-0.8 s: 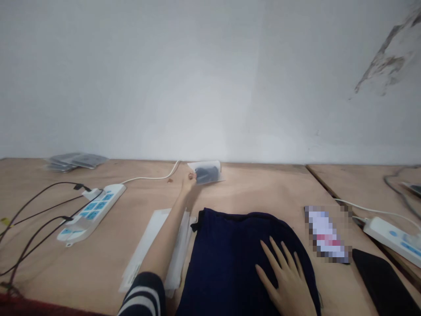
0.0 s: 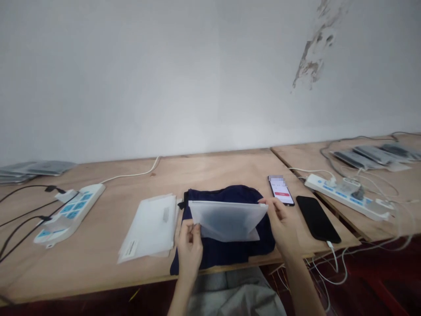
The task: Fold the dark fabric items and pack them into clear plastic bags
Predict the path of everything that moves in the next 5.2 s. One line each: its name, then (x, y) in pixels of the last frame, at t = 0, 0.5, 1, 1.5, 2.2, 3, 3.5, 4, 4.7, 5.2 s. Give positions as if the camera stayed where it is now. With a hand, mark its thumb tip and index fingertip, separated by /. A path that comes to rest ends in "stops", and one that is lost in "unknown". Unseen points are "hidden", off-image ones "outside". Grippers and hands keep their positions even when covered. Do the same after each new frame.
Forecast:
frosted clear plastic bag: (227, 220) (225, 224) (219, 226) (226, 219) (224, 232) (219, 219) (160, 221) (156, 225) stops
navy fabric hood: (227, 220) (225, 225) (226, 223) (227, 222) (226, 234) (222, 212) (234, 208) (232, 211) (240, 210) (236, 209)
left hand: (200, 223)/(198, 228) (196, 225)/(185, 217) (236, 221)/(244, 219) (192, 216)/(196, 213) (203, 228)/(202, 228) (203, 219)/(204, 226) (143, 220)/(137, 218) (164, 239)/(162, 227) (227, 222)/(217, 215) (214, 212)/(214, 216)
right hand: (266, 201)/(259, 204) (258, 214)/(251, 214) (247, 221)/(238, 219) (262, 208)/(255, 203) (235, 232)/(228, 225) (237, 211)/(232, 210) (241, 207)/(241, 204) (238, 233)/(220, 222) (262, 204)/(269, 202) (256, 211)/(254, 209)

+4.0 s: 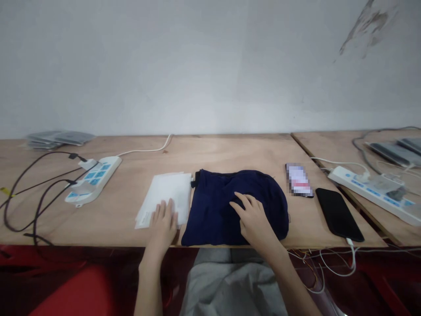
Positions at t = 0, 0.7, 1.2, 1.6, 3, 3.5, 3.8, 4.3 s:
navy fabric hood: (243, 195) (252, 194) (248, 193) (238, 181) (238, 202) (238, 201) (238, 192) (242, 191)
left hand: (174, 212)/(172, 201) (237, 204)/(228, 196) (224, 194)/(224, 197) (198, 183)/(198, 184) (202, 208)/(203, 204) (201, 208)/(203, 205) (200, 200)/(202, 198) (184, 151)/(182, 147)
right hand: (248, 216)/(230, 204) (278, 191)/(285, 190) (269, 198)/(267, 195) (277, 184)/(273, 179) (276, 191)/(277, 194) (285, 219)/(275, 208) (286, 204)/(281, 202) (322, 145)/(317, 142)

